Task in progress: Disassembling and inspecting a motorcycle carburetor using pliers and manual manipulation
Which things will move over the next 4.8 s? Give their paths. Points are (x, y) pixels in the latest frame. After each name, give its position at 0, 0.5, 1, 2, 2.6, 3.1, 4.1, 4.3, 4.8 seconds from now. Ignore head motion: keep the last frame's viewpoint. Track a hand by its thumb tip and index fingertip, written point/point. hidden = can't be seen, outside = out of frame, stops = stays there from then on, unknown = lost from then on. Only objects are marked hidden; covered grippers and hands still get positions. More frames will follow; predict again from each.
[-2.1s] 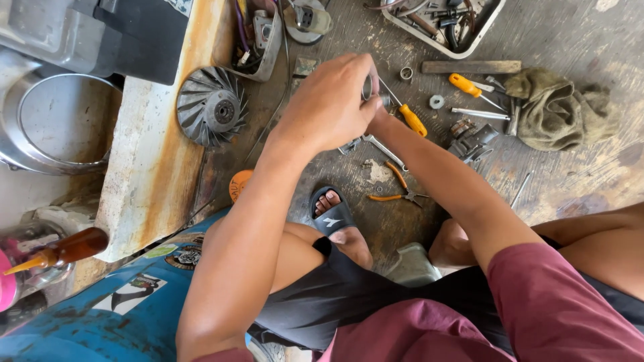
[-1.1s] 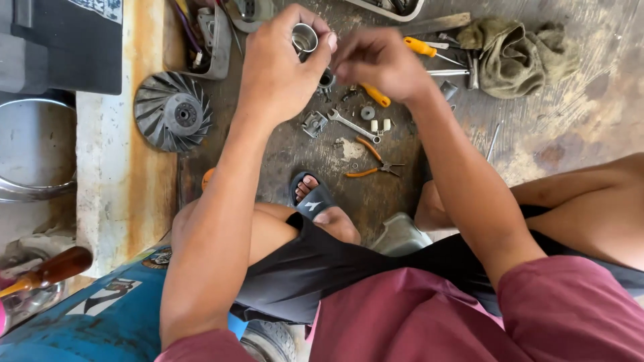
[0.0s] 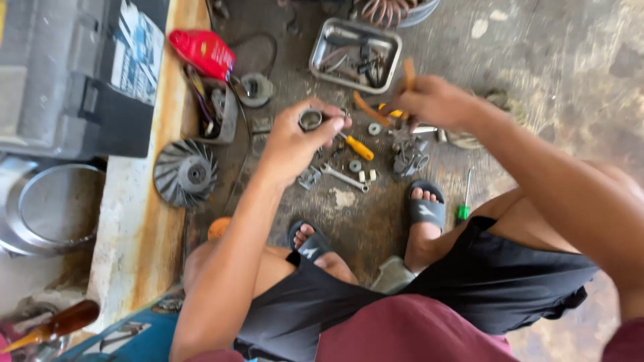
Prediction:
orange-handled pliers: (392, 109) (449, 86) (440, 103) (441, 108) (407, 121) (509, 106) (494, 140) stops
cylindrical metal throttle slide with needle: (311, 120) (329, 130) (348, 138) (361, 128) (373, 135) (377, 132) (403, 137) stops
left hand: (343, 126)/(342, 116) (366, 132)/(361, 105) (382, 122)/(372, 97) (376, 134)/(377, 88) (374, 148)/(389, 114) (382, 145)/(388, 115) (400, 154)/(416, 117) stops
right hand: (393, 117)/(393, 120) (468, 65)/(450, 79) (398, 127)/(395, 109) (398, 122)/(398, 115) (389, 132)/(386, 113) (491, 141)/outside (508, 169)/(567, 96) (510, 165)/(563, 99) (508, 164)/(561, 101)

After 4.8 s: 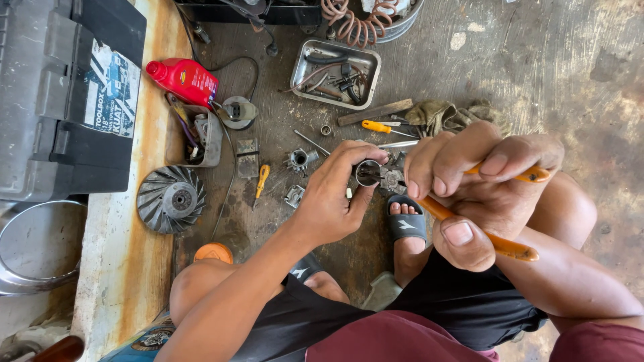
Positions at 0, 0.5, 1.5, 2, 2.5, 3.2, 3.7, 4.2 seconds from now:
orange-handled pliers: (438, 198) (439, 199) (436, 198) (445, 193) (434, 205) (444, 213) (453, 212) (444, 212)
left hand: (371, 188)/(380, 154) (372, 187)/(381, 155) (367, 190)/(377, 157) (361, 200)/(385, 162) (366, 199)/(381, 159) stops
right hand: (452, 226)/(495, 167) (456, 226)/(498, 174) (462, 218)/(503, 165) (482, 198)/(509, 151) (458, 229)/(486, 168) (462, 233)/(484, 187) (472, 227)/(501, 188) (463, 225)/(488, 185)

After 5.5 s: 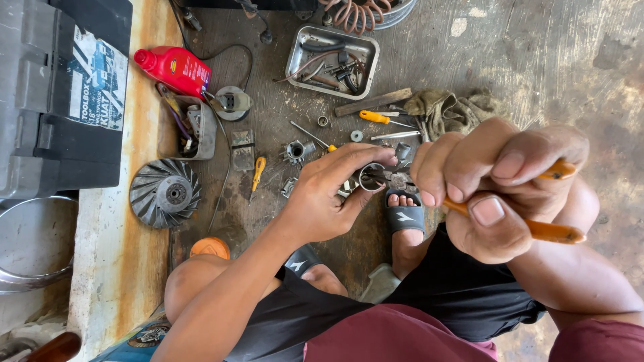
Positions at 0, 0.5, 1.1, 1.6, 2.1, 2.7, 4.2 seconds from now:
orange-handled pliers: (451, 198) (471, 197) (484, 153) (446, 136) (398, 146) (323, 226) (335, 226)
cylindrical metal throttle slide with needle: (372, 177) (369, 177) (363, 169) (334, 140) (297, 120) (239, 102) (373, 101)
left hand: (365, 194)/(388, 152) (367, 191)/(385, 155) (355, 184)/(380, 145) (354, 164)/(355, 117) (305, 131)/(313, 94) (262, 109)/(246, 90) (310, 147)/(287, 120)
right hand: (480, 199)/(514, 165) (530, 225)/(594, 134) (562, 166)/(600, 43) (493, 119)/(497, 23) (416, 110)/(410, 37) (326, 231)/(312, 198) (373, 116)/(379, 113)

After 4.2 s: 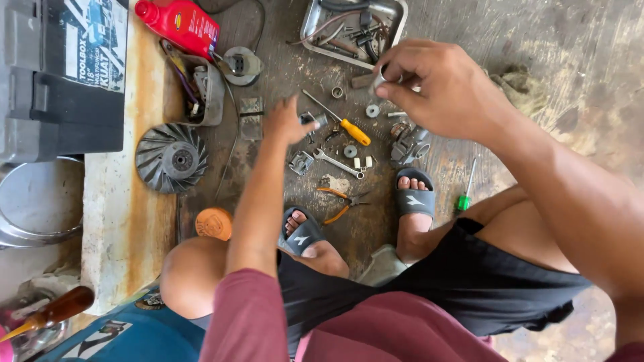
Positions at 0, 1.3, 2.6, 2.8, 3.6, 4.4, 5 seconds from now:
cylindrical metal throttle slide with needle: (387, 76) (471, 51) (393, 132) (369, 135) (348, 132) (340, 121) (343, 114)
grey metal carburetor body: (312, 122) (340, 106) (325, 97) (323, 95) (336, 96) (340, 97) (339, 102)
left hand: (322, 122)/(298, 92) (324, 132)/(302, 73) (312, 130)/(287, 72) (311, 129)/(284, 71) (330, 127)/(299, 80) (333, 131)/(302, 78) (336, 137)/(306, 81)
right hand: (386, 94)/(392, 91) (491, 59)/(500, 46) (397, 152)/(424, 140) (364, 156)/(378, 144) (340, 144)/(349, 138) (343, 133)/(352, 118) (366, 127)/(360, 113)

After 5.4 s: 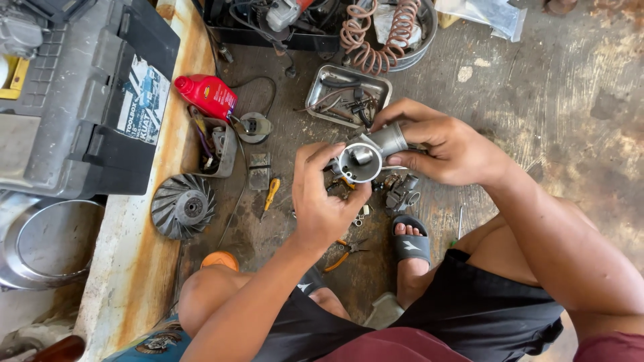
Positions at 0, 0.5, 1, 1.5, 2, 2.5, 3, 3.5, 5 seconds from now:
cylindrical metal throttle slide with needle: (361, 156) (359, 155) (358, 157) (363, 158) hidden hidden hidden hidden (342, 152)
grey metal carburetor body: (370, 153) (366, 153) (367, 154) (373, 155) (355, 146) (330, 134) (347, 149) (344, 146) (349, 150)
left hand: (363, 177)/(340, 143) (361, 179)/(333, 146) (362, 179)/(332, 150) (365, 180)/(338, 151) (359, 171)/(336, 125) (345, 157)/(321, 122) (355, 167)/(334, 127) (353, 164)/(327, 127) (354, 162)/(324, 132)
right hand: (395, 163)/(378, 151) (394, 162)/(385, 148) (394, 164)/(387, 153) (396, 163)/(383, 158) (380, 163)/(391, 158) (378, 136)/(386, 118) (370, 163)/(376, 161) (369, 163)/(382, 155) (373, 161)/(370, 158)

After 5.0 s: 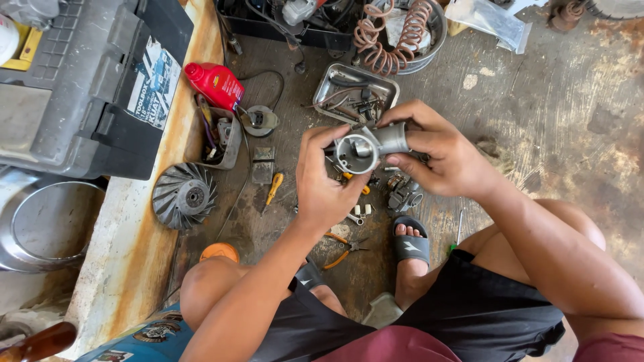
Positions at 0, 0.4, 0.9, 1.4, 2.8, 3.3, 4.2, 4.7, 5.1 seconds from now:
grey metal carburetor body: (368, 147) (364, 143) (368, 143) (368, 142) (321, 137) (333, 164) (345, 171) (320, 154) (314, 151)
small silver coil spring: hidden hidden hidden hidden hidden (371, 124) (340, 165) (323, 146) (313, 144)
left hand: (372, 160)/(346, 127) (366, 163)/(339, 132) (369, 162)/(350, 141) (365, 164)/(364, 144) (309, 136)/(299, 138) (332, 151)/(322, 144) (321, 142)/(324, 148) (302, 143)/(303, 142) (291, 139)/(294, 136)
right hand: (391, 160)/(388, 157) (381, 160)/(385, 161) (381, 158)/(385, 156) (382, 159)/(383, 158) (375, 181)/(373, 173) (361, 149)/(370, 135) (353, 176)/(332, 151) (364, 155)/(357, 151) (350, 204)/(346, 192)

